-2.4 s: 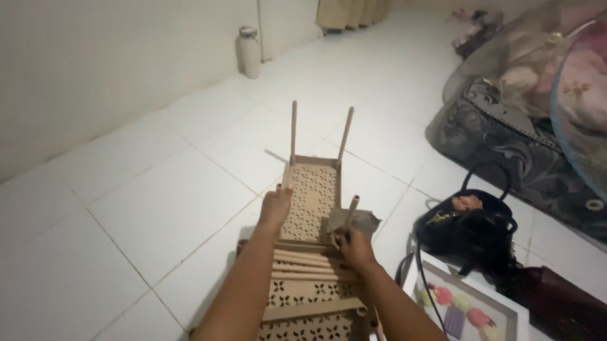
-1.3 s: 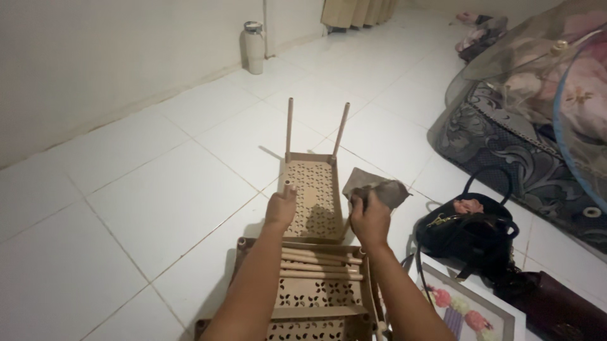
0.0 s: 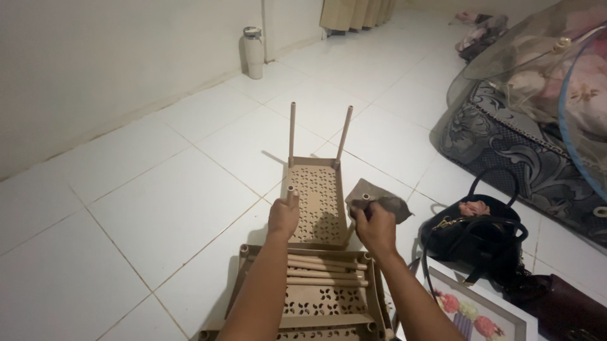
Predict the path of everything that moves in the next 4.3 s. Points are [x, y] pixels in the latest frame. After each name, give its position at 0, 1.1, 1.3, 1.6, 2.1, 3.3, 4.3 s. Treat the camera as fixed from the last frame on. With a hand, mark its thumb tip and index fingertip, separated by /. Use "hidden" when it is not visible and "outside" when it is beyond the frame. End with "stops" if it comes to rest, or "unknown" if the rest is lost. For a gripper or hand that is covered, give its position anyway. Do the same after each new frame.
grey-brown cleaning cloth: [377, 204] [361, 229] [363, 228] [373, 209] [383, 192] [369, 232] [373, 234]
left hand: [297, 192]/[294, 209] [297, 191]/[294, 209] [298, 194]/[292, 209] [296, 193]/[292, 211] [299, 194]/[294, 207] [306, 197]/[287, 196] [374, 190]/[368, 209]
right hand: [355, 207]/[362, 214] [348, 236]/[352, 232] [348, 234]/[352, 234] [351, 218]/[359, 221] [358, 194]/[368, 198] [349, 234]/[356, 237] [344, 237]/[346, 238]

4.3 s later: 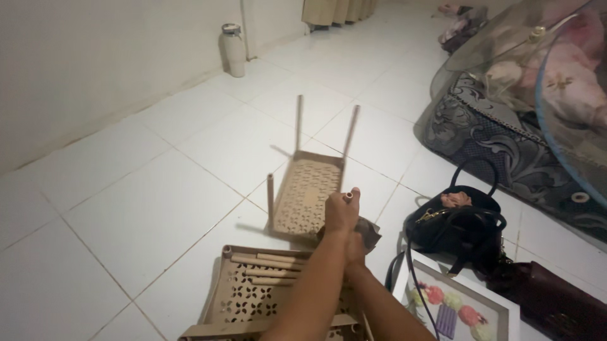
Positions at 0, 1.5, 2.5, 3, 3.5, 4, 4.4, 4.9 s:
brown perforated rack tray with four poles: [307, 196] [317, 202] [326, 209] [318, 210] stops
grey-brown cleaning cloth: [360, 232] [362, 217] [298, 208] [335, 214] [362, 215] [332, 213] [297, 211] [304, 213]
left hand: [359, 189]/[354, 208] [277, 175]/[280, 191] [279, 184]/[275, 198] [274, 183]/[272, 202] [276, 183]/[274, 202] [278, 185]/[274, 203] [277, 186]/[273, 202] [271, 188]/[269, 204]
right hand: [332, 237]/[334, 238] [341, 235]/[345, 229] [275, 233]/[280, 232] [319, 237]/[322, 236] [346, 238]/[351, 236] [321, 237]/[322, 235] [280, 233]/[282, 234] [292, 235]/[293, 234]

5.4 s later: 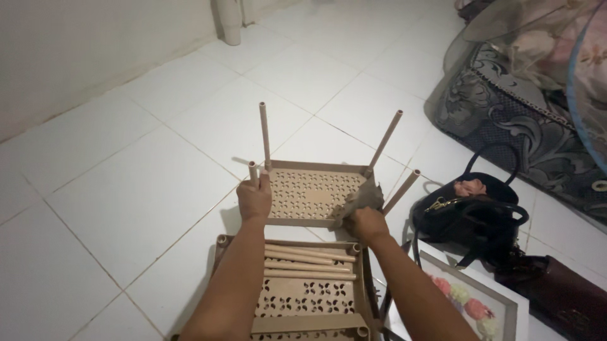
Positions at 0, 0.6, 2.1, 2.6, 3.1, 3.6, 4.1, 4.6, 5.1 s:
grey-brown cleaning cloth: [361, 203] [354, 200] [362, 202] [359, 201] [308, 196] [301, 197] [359, 201] [357, 200] [309, 198]
right hand: [345, 223]/[350, 223] [340, 223]/[344, 221] [340, 222]/[345, 223] [343, 222]/[347, 222] [292, 219]/[295, 218] [288, 216]/[290, 217] [339, 226]/[343, 222] [348, 225]/[350, 223] [300, 219]/[301, 221]

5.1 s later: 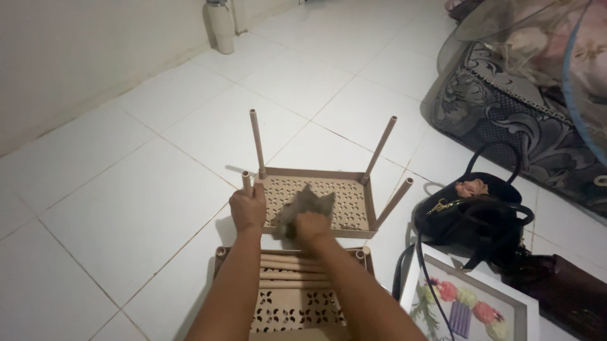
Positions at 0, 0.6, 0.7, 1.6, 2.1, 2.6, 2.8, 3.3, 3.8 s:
grey-brown cleaning cloth: [306, 207] [325, 209] [340, 210] [347, 192] [445, 183] [387, 192] [383, 202] stops
left hand: [259, 181]/[259, 198] [258, 181]/[257, 196] [258, 180]/[258, 196] [261, 181]/[259, 197] [260, 182]/[259, 198] [258, 183]/[257, 200] [256, 181]/[255, 197] [253, 183]/[245, 193] [325, 231]/[316, 219]
right hand: [298, 229]/[299, 230] [314, 234]/[314, 229] [327, 237]/[327, 230] [335, 221]/[336, 222] [419, 179]/[416, 175] [384, 208]/[384, 207] [378, 216]/[378, 215] stops

